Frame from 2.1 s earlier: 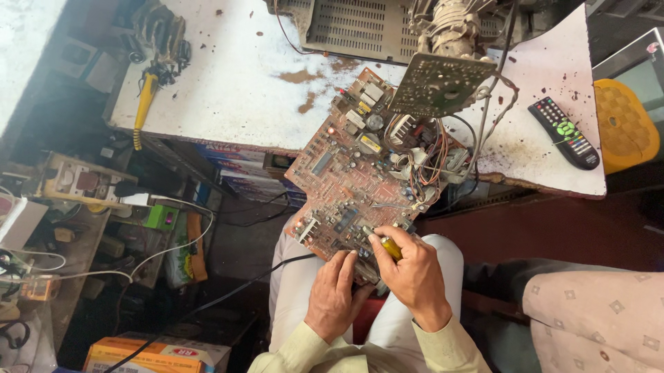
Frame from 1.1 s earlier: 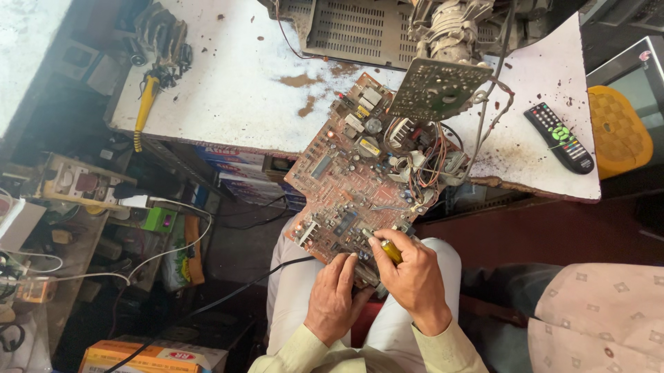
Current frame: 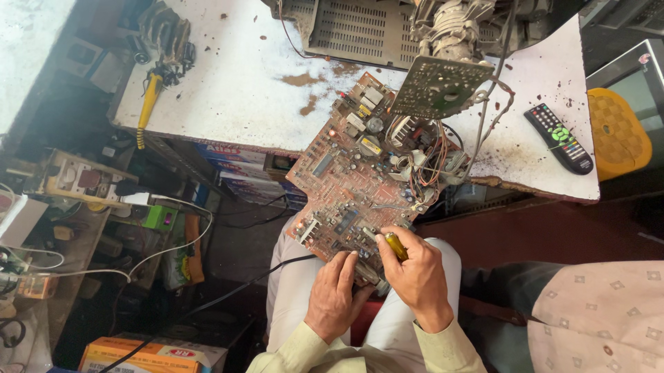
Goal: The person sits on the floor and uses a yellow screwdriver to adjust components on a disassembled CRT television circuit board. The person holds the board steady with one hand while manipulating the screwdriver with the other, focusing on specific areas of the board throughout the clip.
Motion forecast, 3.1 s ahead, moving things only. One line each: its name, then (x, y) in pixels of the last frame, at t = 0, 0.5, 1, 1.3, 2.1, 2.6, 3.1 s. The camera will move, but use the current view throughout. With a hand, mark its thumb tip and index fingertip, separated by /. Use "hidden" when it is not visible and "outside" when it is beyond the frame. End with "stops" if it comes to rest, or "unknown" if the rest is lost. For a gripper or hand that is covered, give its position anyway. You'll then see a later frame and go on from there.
right hand: (380, 237)/(384, 230) (379, 238)/(385, 231) (378, 238)/(384, 230) (379, 238)/(384, 232) (379, 238)/(384, 232) (380, 241)/(386, 234) (381, 234)/(392, 208)

